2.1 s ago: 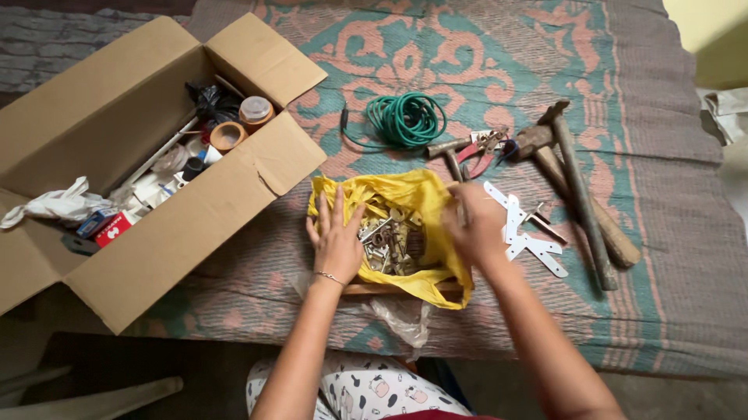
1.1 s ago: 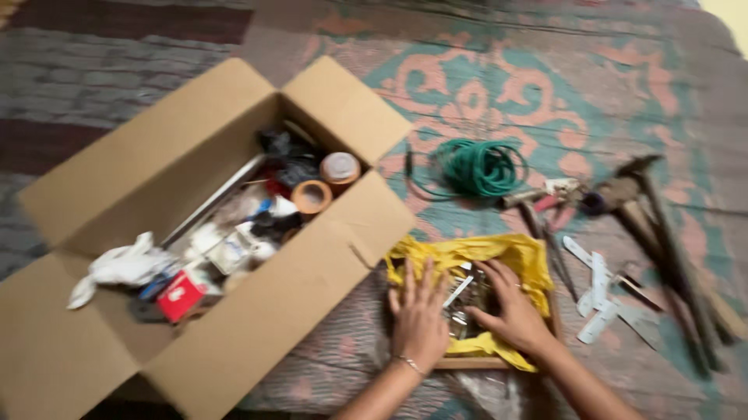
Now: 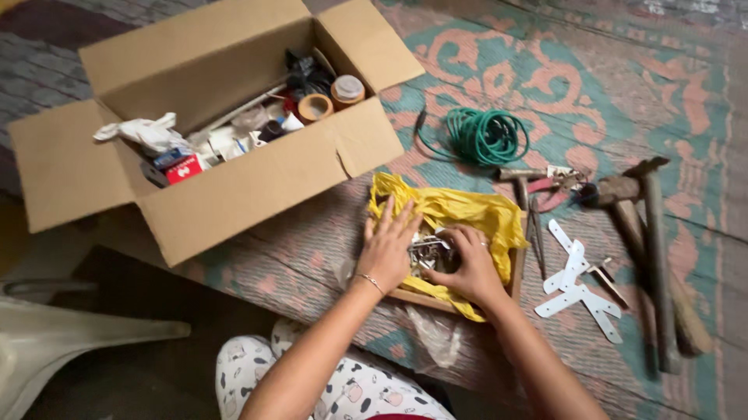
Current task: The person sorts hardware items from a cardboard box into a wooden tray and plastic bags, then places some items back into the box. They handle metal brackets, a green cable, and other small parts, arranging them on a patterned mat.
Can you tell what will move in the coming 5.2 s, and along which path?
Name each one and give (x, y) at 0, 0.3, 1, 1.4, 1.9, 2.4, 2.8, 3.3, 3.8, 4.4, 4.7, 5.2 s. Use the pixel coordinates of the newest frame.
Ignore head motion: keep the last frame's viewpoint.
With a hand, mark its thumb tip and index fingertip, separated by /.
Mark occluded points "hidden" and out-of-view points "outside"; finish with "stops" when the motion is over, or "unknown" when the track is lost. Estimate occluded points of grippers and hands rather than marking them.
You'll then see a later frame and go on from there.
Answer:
cardboard box: (222, 128) (222, 128) (222, 128) (222, 128) (222, 128) (243, 133) (232, 128) (235, 130) (225, 138) (235, 143) stops
dark metal rod: hidden hidden hidden hidden hidden (225, 115) (226, 119) (232, 70) (470, 119) hidden hidden hidden
black plastic bag: (307, 73) (307, 73) (307, 73) (307, 73) (307, 73) (307, 73) (307, 73) (307, 73) (307, 73) (303, 85) (340, 65) (340, 58)
left hand: (402, 250)/(419, 213) (400, 248)/(417, 209) (414, 243)/(420, 218) (415, 240)/(416, 217) (379, 207)/(376, 180) (307, 180)/(269, 182) (305, 185)/(269, 188) (307, 187)/(272, 190) (304, 192)/(270, 190) (312, 199)/(281, 202) (309, 197)/(279, 201) (316, 203)/(283, 204)
right hand: (429, 274)/(443, 233) (438, 258)/(447, 230) (556, 243)/(580, 231) (561, 252)/(585, 238) (437, 186)/(437, 165) (268, 100)/(247, 89) (264, 97)/(261, 95) (294, 44)/(286, 39) (490, 159)/(494, 153) (293, 99)/(297, 61) (331, 45)/(339, 32) (341, 34)/(336, 26)

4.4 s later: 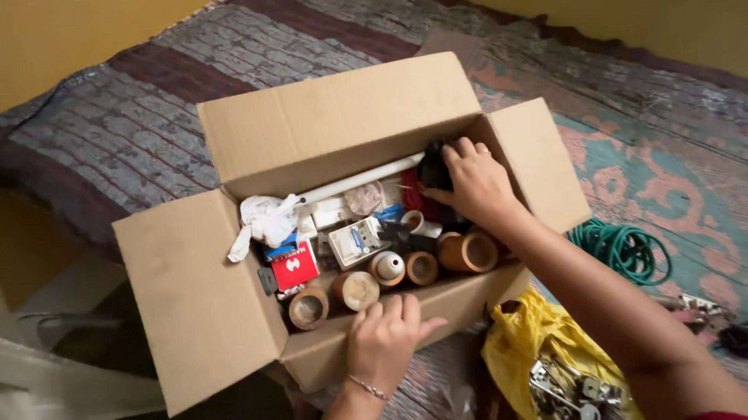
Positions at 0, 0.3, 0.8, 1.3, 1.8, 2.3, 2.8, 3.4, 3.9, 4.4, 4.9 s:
cardboard box: (356, 228) (352, 227) (348, 227) (364, 229) (373, 245) (366, 242) (367, 251) (371, 253) (366, 254) stops
black plastic bag: (437, 169) (480, 154) (491, 150) (481, 151) (477, 152) (483, 155) (495, 162) (500, 164) (524, 157) (433, 164) (457, 196)
left hand: (444, 320)/(405, 316) (443, 319)/(404, 316) (447, 324)/(406, 319) (449, 319)/(407, 316) (394, 210)/(364, 209) (340, 162)/(296, 112) (335, 169)/(300, 164) stops
right hand: (431, 188)/(448, 148) (489, 138)/(502, 125) (516, 134)/(510, 122) (496, 142)/(503, 125) (483, 139)/(490, 119) (489, 139)/(496, 122) (501, 145)/(510, 122) (505, 149)/(547, 98) (539, 136)/(560, 94) (453, 164)/(444, 131) (479, 211)/(476, 207)

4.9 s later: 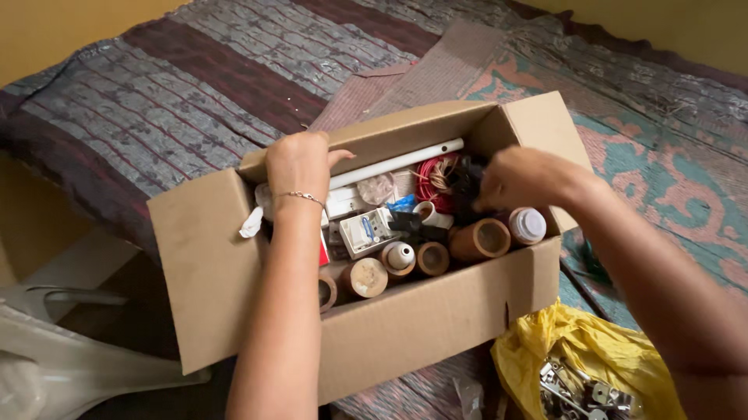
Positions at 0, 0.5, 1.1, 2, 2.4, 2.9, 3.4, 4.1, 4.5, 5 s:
cardboard box: (376, 236) (380, 236) (382, 235) (380, 234) (372, 236) (372, 236) (400, 217) (397, 214) (363, 208) (396, 199)
white pipe: (392, 163) (371, 171) (365, 175) (435, 158) (457, 104) (520, 104) (384, 163) (369, 162) stops
left hand: (353, 154)/(320, 153) (352, 155)/(320, 154) (351, 154)/(320, 152) (355, 148)/(325, 147) (349, 146)/(323, 143) (347, 146)/(322, 142) (165, 112)/(191, 62) (249, 75)/(263, 65) (294, 80)/(291, 65) (499, 185)/(497, 152)
right hand: (487, 203)/(485, 199) (423, 164)/(431, 157) (412, 158)/(415, 154) (495, 160)/(501, 144) (513, 174)/(489, 168) (503, 158)/(489, 132) (471, 141)/(447, 128) (365, 252)/(344, 241) (540, 205)/(524, 185) outside

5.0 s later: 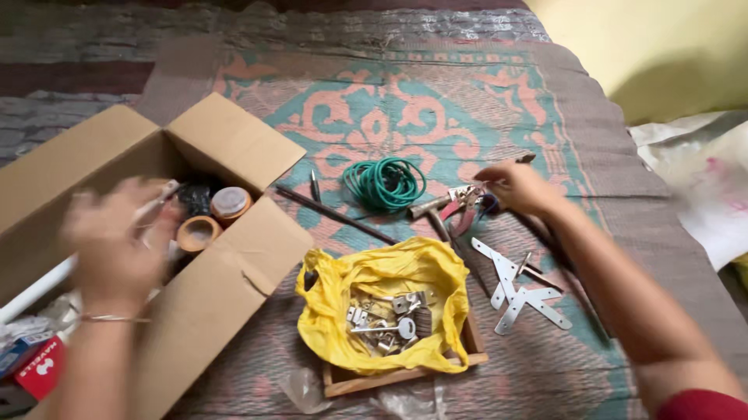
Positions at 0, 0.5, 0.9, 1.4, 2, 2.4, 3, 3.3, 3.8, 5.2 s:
cardboard box: (134, 268) (134, 268) (134, 268) (134, 268) (134, 268) (134, 268) (131, 296) (158, 265) (145, 273) (122, 288)
white electrical socket: (464, 194) (470, 203) (434, 193) (384, 196) (368, 197) (341, 214) (92, 204) (44, 303) hidden hidden
short blue wire: (489, 202) hidden hidden hidden hidden (326, 181) (33, 202) hidden hidden (51, 334)
left hand: (170, 215)/(151, 187) (286, 228)/(259, 182) (410, 196)/(407, 195) (383, 202)/(377, 186) (360, 202)/(365, 185) (331, 216)/(330, 193) outside outside outside outside
right hand: (486, 186)/(475, 174) (464, 210)/(467, 198) (442, 202)/(447, 193) (447, 200)/(447, 170) (469, 200)/(467, 186) (358, 225)/(335, 194) (95, 201)/(90, 196) (36, 300)/(35, 289) (92, 306)/(93, 308) (78, 339)/(80, 329)

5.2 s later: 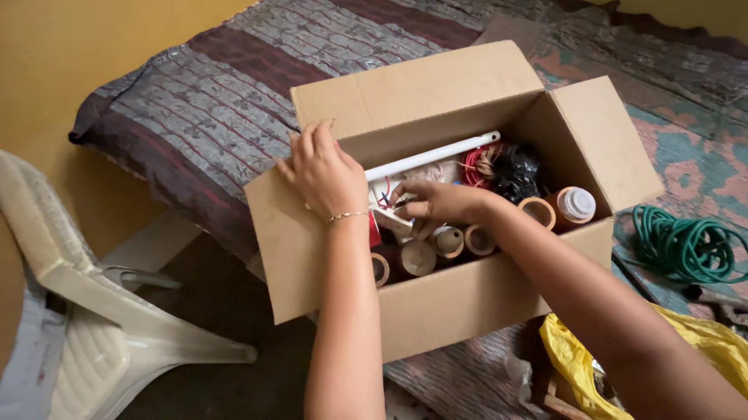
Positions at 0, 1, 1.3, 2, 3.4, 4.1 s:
cardboard box: (444, 198) (447, 206) (442, 211) (437, 209) (462, 203) (462, 203)
small white electrical fitting: (395, 219) (430, 208) (398, 233) (383, 223) hidden hidden
left hand: (335, 144)/(327, 121) (338, 153)/(308, 119) (338, 153)/(308, 120) (330, 148)/(319, 129) (512, 182)/(498, 146) (652, 259)/(656, 226)
right hand: (401, 214)/(394, 206) (418, 199)/(405, 197) (390, 242)/(389, 218) (381, 254)/(393, 231) (608, 225)/(622, 198) (731, 327)/outside

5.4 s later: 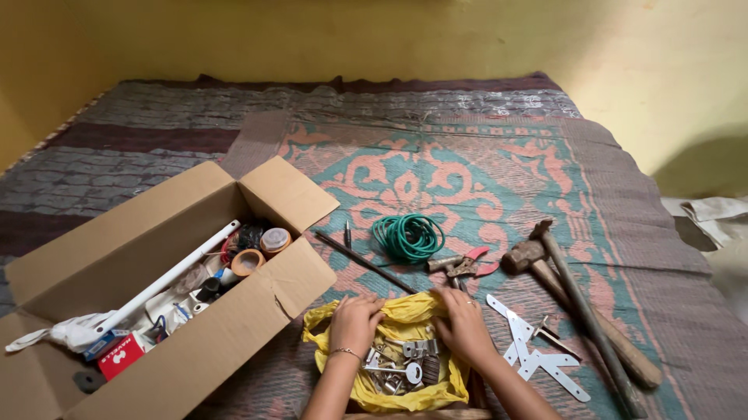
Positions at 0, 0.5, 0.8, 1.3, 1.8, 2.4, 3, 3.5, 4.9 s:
yellow plastic bag of hardware: (394, 352) (395, 352) (406, 359) (394, 349) (402, 343) stops
wooden tray: (421, 413) (421, 413) (421, 413) (405, 402) (403, 410) stops
metal L-bracket: (517, 325) (517, 325) (517, 325) (517, 325) (517, 325) (496, 311) (418, 353) (391, 367) (391, 367)
long metal bolt: (559, 343) (559, 343) (559, 343) (559, 343) (559, 343) (559, 343) (559, 343) hidden (532, 339)
left hand: (382, 313)/(383, 301) (381, 306)/(381, 299) (373, 320)/(358, 301) (349, 336)/(331, 321) (342, 314)/(324, 302) (349, 317)/(329, 305) (359, 309)/(339, 298) (356, 310)/(337, 300) (354, 308)/(333, 301)
right hand: (435, 321)/(435, 291) (441, 313)/(441, 293) (459, 312)/(455, 300) (449, 381)/(456, 336) (494, 318)/(494, 318) (496, 321)/(510, 310) (432, 320)/(431, 311) (525, 320)/(533, 297) (536, 328)/(540, 320)

